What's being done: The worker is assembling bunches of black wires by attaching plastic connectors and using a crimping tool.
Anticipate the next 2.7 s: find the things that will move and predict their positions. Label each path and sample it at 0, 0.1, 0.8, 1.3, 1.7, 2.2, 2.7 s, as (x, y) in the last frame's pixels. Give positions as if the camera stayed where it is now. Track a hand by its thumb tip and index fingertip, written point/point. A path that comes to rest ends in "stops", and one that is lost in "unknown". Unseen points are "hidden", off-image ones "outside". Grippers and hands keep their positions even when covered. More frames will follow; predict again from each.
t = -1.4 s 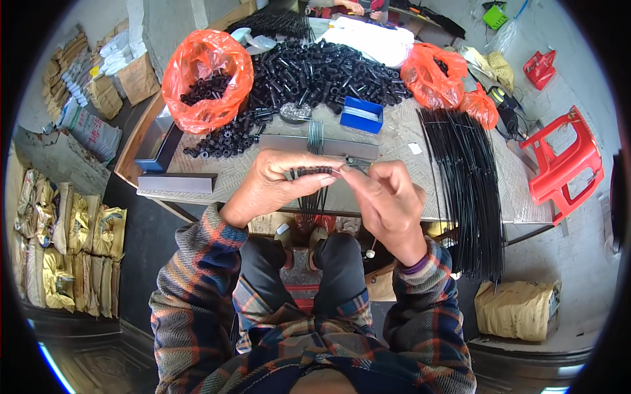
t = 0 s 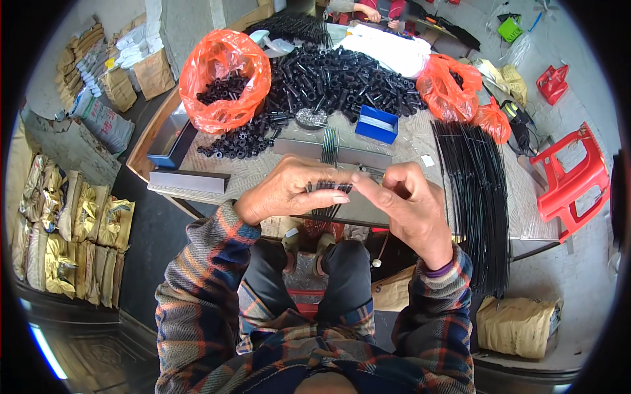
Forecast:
bunch of black wires: (326, 187) (327, 186) (330, 191) (332, 196) (329, 199) (333, 196) (418, 315)
left hand: (339, 203)/(353, 177) (341, 202)/(353, 178) (342, 217)/(354, 183) (337, 226)/(350, 183) (336, 228)/(348, 185) (331, 244)/(355, 192) (346, 264)/(347, 244)
right hand: (386, 196)/(357, 177) (385, 200)/(359, 176) (380, 198)/(368, 181) (374, 198)/(365, 179) (363, 205)/(354, 182) (333, 205)/(330, 190) (467, 381)/(469, 378)

